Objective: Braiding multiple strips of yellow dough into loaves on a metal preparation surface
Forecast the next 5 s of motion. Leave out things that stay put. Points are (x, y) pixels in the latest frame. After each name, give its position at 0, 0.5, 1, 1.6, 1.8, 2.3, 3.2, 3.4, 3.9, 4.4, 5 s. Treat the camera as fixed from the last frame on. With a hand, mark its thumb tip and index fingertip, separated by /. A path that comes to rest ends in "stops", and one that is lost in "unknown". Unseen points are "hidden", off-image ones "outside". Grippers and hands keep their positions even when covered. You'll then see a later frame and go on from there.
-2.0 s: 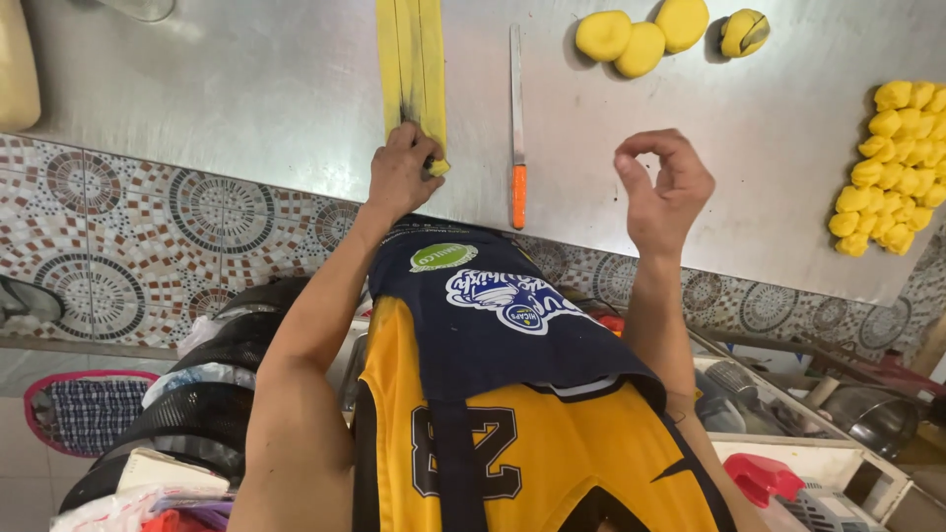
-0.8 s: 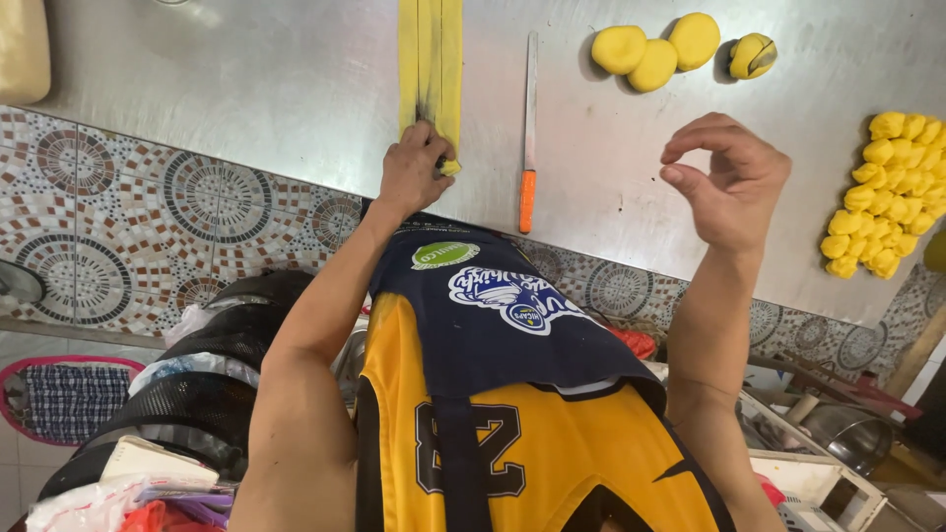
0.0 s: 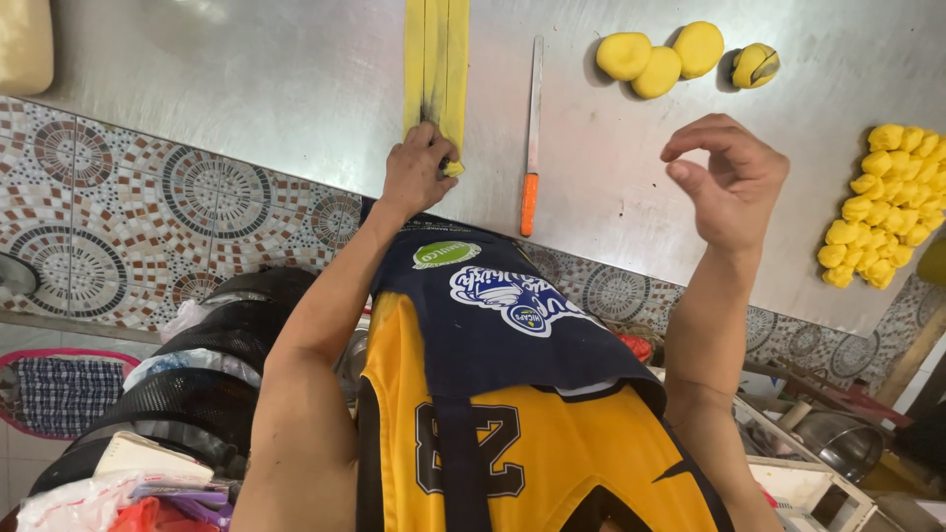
yellow dough strips braided into a bun: (436, 81) (438, 82) (442, 83) (446, 73) (446, 73) (446, 73) (446, 73) (446, 73) (446, 73) (447, 93) (447, 58)
left hand: (454, 180)/(450, 160) (453, 182)/(451, 162) (461, 184)/(460, 158) (286, 103)/(235, 64) (307, 101)/(264, 59) (405, 149)/(384, 111) (350, 142)/(301, 110) (282, 117)/(213, 80) (295, 117)/(233, 69) (457, 183)/(461, 160) outside
right hand: (668, 161)/(673, 148) (649, 155)/(654, 145) (576, 160)/(594, 115) (759, 128)/(809, 84) (754, 124)/(802, 85) (698, 166)/(762, 91) (680, 201)/(719, 142) (751, 190)/(795, 136) (746, 193)/(795, 143) (522, 204)/(530, 180) (459, 153)/(482, 144)

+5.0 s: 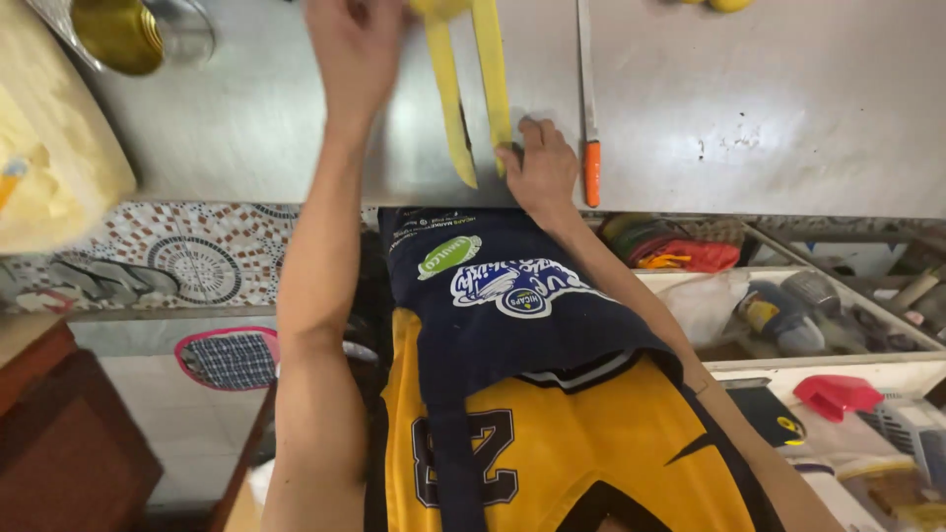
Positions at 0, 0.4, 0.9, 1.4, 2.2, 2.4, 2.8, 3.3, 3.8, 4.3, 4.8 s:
yellow dough strips braided into a bun: (466, 59) (450, 9) outside (382, 11) (434, 10) (432, 12) outside (429, 1) outside (436, 7) (433, 2)
left hand: (400, 22)/outside outside outside unknown
right hand: (498, 150)/(521, 131) (499, 142)/(508, 139) (511, 86)/(517, 87) (334, 55)/(330, 51) (525, 105)/(538, 65) (539, 87)/(542, 76) (479, 117)/(482, 110) (418, 80)/(412, 71) (427, 4)/outside (336, 76)/(322, 70) (557, 75)/(562, 68)

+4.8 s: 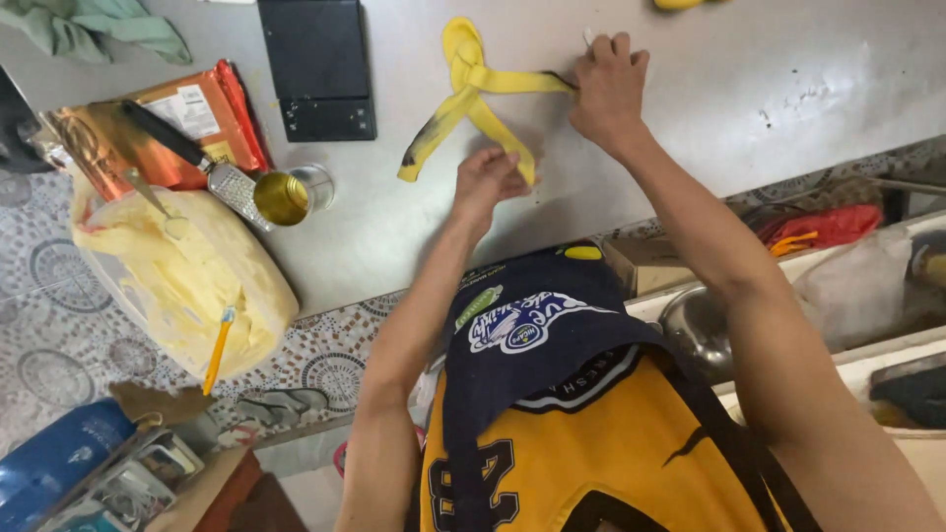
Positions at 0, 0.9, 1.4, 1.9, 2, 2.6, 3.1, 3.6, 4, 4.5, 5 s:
yellow dough strips braided into a bun: (469, 89) (469, 78) (474, 95) (476, 77) (477, 84) (480, 106) (489, 124) (479, 115) (487, 127) (485, 120) (484, 119)
left hand: (518, 157)/(511, 160) (426, 160)/(407, 152) (508, 184)/(493, 179) (546, 138)/(540, 132) (564, 128)/(552, 121) (452, 185)/(444, 179) (515, 197)/(515, 202) (539, 149)/(521, 148) (476, 174)/(470, 178) (485, 187)/(476, 168) (489, 184)/(492, 171)
right hand: (586, 101)/(588, 94) (461, 117)/(459, 113) (493, 187)/(484, 160) (520, 170)/(522, 171) (496, 170)/(497, 166) (456, 156)/(460, 157) (522, 163)/(515, 146) (499, 195)/(499, 196) (487, 171)/(489, 181) (512, 168)/(510, 147) (497, 179)/(496, 177)

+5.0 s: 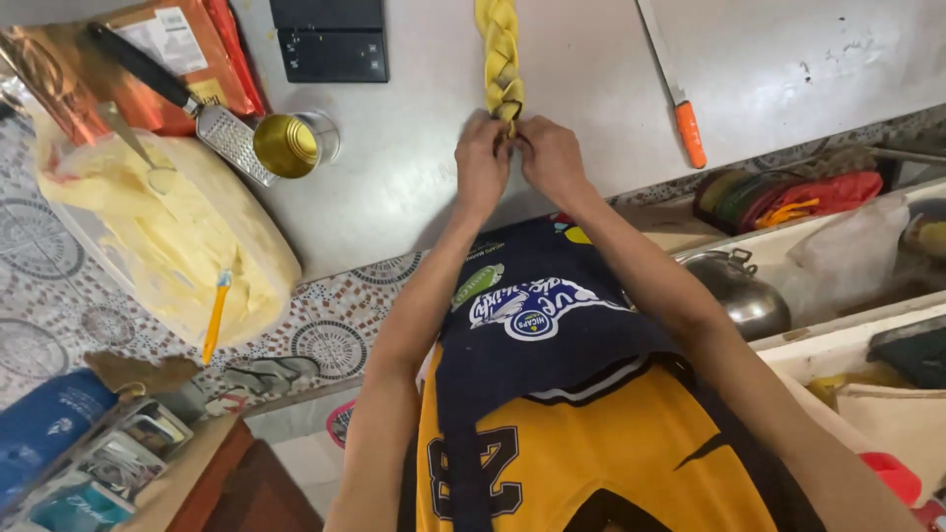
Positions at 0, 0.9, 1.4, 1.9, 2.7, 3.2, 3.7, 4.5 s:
yellow dough strips braided into a bun: (503, 65) (504, 49) (512, 90) (515, 109) (499, 139) (538, 134) (533, 65) (535, 127)
left hand: (506, 140)/(510, 125) (500, 17)/outside (519, 96)/(509, 49) (514, 127)/(509, 85) (507, 156)/(450, 95) (431, 267)/(428, 248) (385, 308)/(382, 292) (466, 218)/(469, 194)
right hand: (514, 135)/(512, 133) (511, 8)/outside (516, 92)/(519, 58) (517, 127)/(520, 89) (477, 145)/(496, 98) (513, 133)/(542, 98) (509, 73)/(529, 43) (531, 151)/(534, 98)

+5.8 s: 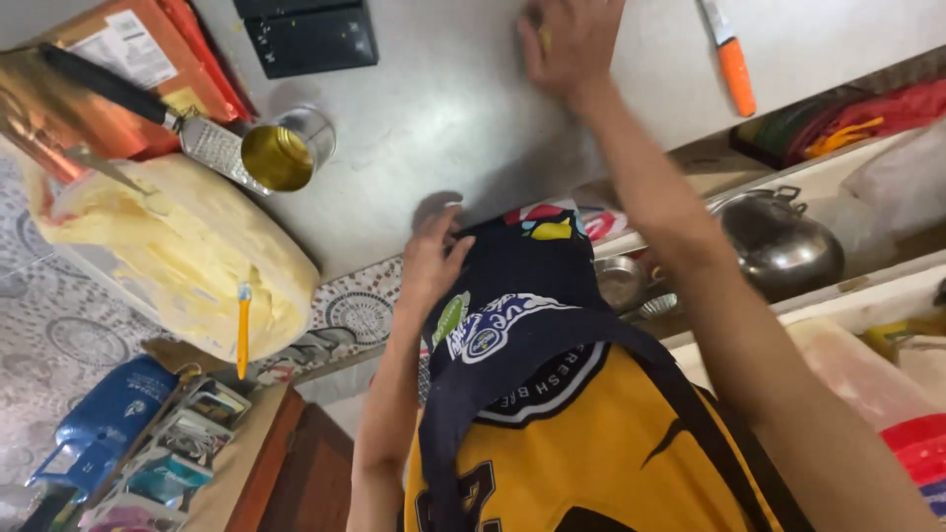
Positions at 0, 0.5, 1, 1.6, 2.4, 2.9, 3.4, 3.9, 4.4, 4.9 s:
yellow dough strips braided into a bun: (545, 40) (546, 80) (590, 38) outside outside outside hidden hidden hidden hidden
flat oblong sheet of yellow dough: hidden hidden hidden outside outside outside (548, 58) (539, 22) (548, 15) (540, 31)
left hand: (468, 236)/(461, 203) (477, 226)/(473, 190) (585, 69)/(609, 7) outside outside outside (594, 187)/(590, 178) (633, 161)/(610, 104) outside outside

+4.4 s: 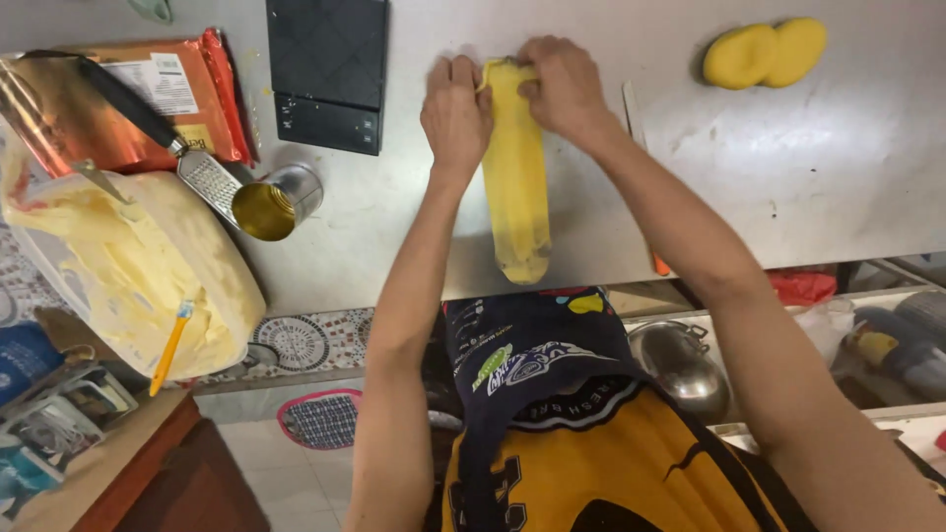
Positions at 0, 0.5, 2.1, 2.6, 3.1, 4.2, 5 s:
long knife with orange handle: (634, 121) (634, 121) (497, 173) (535, 295) (520, 191) (604, 220) (604, 220)
flat oblong sheet of yellow dough: (516, 170) (506, 182) (506, 182) (506, 182) (506, 182) (511, 177) (440, 130)
left hand: (477, 96)/(468, 84) (469, 142)/(472, 121) (474, 215)/(478, 194) unknown
right hand: (526, 86)/(521, 61) (532, 143)/(543, 125) (506, 232)/(505, 187) (539, 340)/(542, 312) (530, 233)/(527, 190) (533, 237)/(547, 224) (391, 175)/(389, 160)

